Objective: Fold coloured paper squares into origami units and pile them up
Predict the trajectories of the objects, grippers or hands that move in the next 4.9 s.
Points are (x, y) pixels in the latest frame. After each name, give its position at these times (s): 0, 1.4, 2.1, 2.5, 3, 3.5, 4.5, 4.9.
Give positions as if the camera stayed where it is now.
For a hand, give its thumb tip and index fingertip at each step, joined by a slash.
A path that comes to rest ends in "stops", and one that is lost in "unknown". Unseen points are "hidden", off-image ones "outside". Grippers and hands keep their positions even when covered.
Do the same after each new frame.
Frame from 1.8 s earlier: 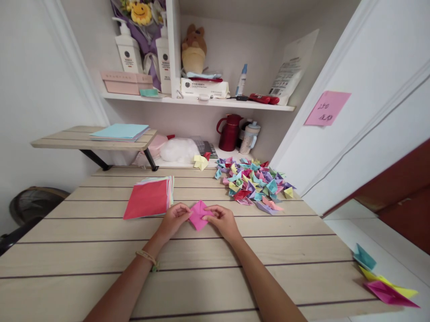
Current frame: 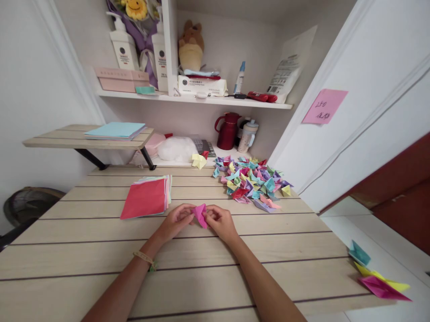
left hand: (194, 217)/(196, 209) (190, 214)/(193, 211) (192, 215)/(193, 213) (193, 216)/(192, 217) (193, 217)/(193, 215) (196, 217)/(197, 214) (196, 218)/(199, 218) (195, 218)/(198, 221)

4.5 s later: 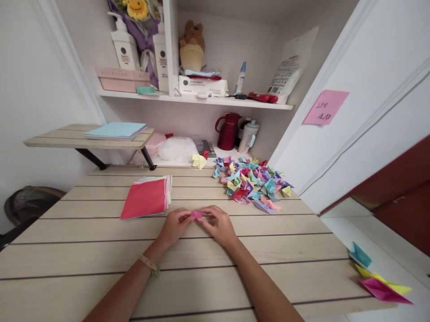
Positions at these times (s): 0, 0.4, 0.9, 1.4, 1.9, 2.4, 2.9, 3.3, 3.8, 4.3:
magenta origami paper boat: (196, 216) (197, 219) (198, 225) (194, 224) (198, 214) (194, 217) (194, 219) (191, 215) (226, 203) (253, 202)
left hand: (196, 218)/(199, 219) (195, 218)/(198, 222) (197, 222)/(199, 226) (195, 217)/(195, 221) (193, 218)/(195, 206) (195, 218)/(192, 216) (195, 222)/(193, 218) (194, 222)/(194, 213) (135, 146)/(123, 128) (122, 140)/(125, 142)
right hand: (202, 221)/(199, 213) (202, 222)/(199, 221) (202, 225)/(201, 224) (201, 224)/(199, 224) (206, 217)/(203, 217) (196, 224)/(196, 212) (197, 224)/(196, 225) (203, 222)/(199, 218) (236, 206)/(232, 205) (264, 207)/(262, 207)

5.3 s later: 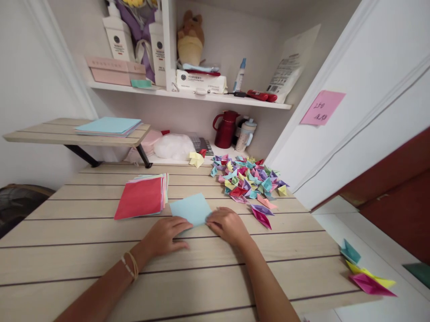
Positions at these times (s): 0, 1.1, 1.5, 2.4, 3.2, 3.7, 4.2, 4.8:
left hand: (187, 247)/(194, 228) (204, 242)/(204, 211) unknown
right hand: (210, 225)/(207, 226) (204, 204)/(205, 207) (202, 202)/(203, 205) (202, 201)/(204, 204) (203, 202)/(204, 201) (208, 205)/(214, 200) stops

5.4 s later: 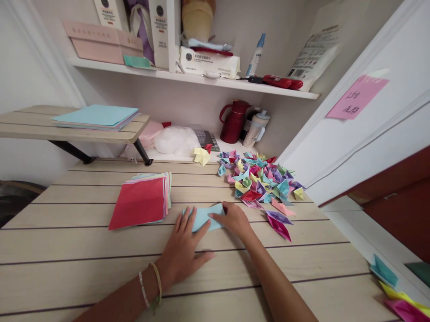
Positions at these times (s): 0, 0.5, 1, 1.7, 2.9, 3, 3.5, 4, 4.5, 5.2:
light blue paper square: (204, 217) (204, 203) (205, 202) (201, 204) (204, 205) (204, 205) (204, 207) (203, 206) (202, 204) (204, 211)
left hand: (210, 252)/(211, 222) (187, 211)/(183, 206) (193, 219)/(190, 207) (189, 209)/(186, 202) (184, 206)/(186, 207) (183, 206)/(186, 207) (182, 207)/(186, 207) (181, 206)/(185, 205) (181, 207)/(184, 213) (181, 207)/(182, 216)
right hand: (213, 215)/(220, 215) (219, 201)/(220, 200) (221, 202)/(221, 205) (199, 213)/(202, 205) (202, 212)/(209, 214) (202, 213)/(211, 216) (197, 218)/(203, 217) (198, 215)/(206, 215) (195, 216)/(202, 210) (185, 225)/(190, 223)

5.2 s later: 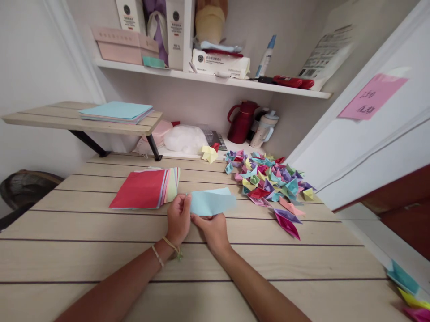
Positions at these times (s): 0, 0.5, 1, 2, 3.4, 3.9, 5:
left hand: (191, 198)/(191, 206) (189, 199)/(190, 201) (187, 198)/(187, 201) (184, 193)/(180, 192) (204, 211)/(200, 207) (203, 208)/(197, 211) (201, 202)/(201, 204)
right hand: (194, 215)/(198, 214) (195, 214)/(206, 216) (206, 207)/(215, 199) (222, 202)/(223, 209) (215, 207)/(217, 210) (217, 205)/(219, 207) (220, 202)/(221, 194)

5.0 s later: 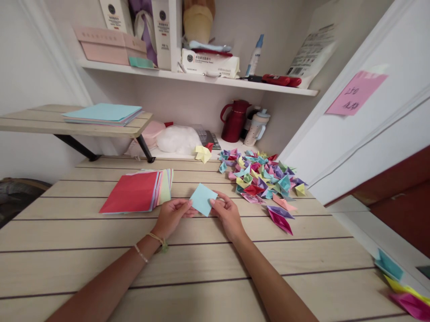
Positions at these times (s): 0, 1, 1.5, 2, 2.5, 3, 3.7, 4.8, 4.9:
light blue paper square: (203, 199) (203, 198) (205, 202) (207, 207) (200, 195) (192, 201) (198, 196) (200, 201) (200, 199)
left hand: (193, 203)/(193, 206) (197, 206)/(195, 214) (200, 213)/(196, 219) (205, 219)/(200, 226) (197, 207)/(193, 213) (199, 211)/(195, 211) (196, 205)/(193, 195) (195, 212)/(192, 215) (195, 208)/(191, 212)
right hand: (212, 202)/(213, 194) (209, 203)/(210, 201) (217, 198)/(215, 205) (220, 197)/(218, 202) (213, 198)/(206, 202) (201, 207)/(199, 211) (209, 201)/(206, 204) (209, 212)/(205, 202) (212, 209)/(210, 205)

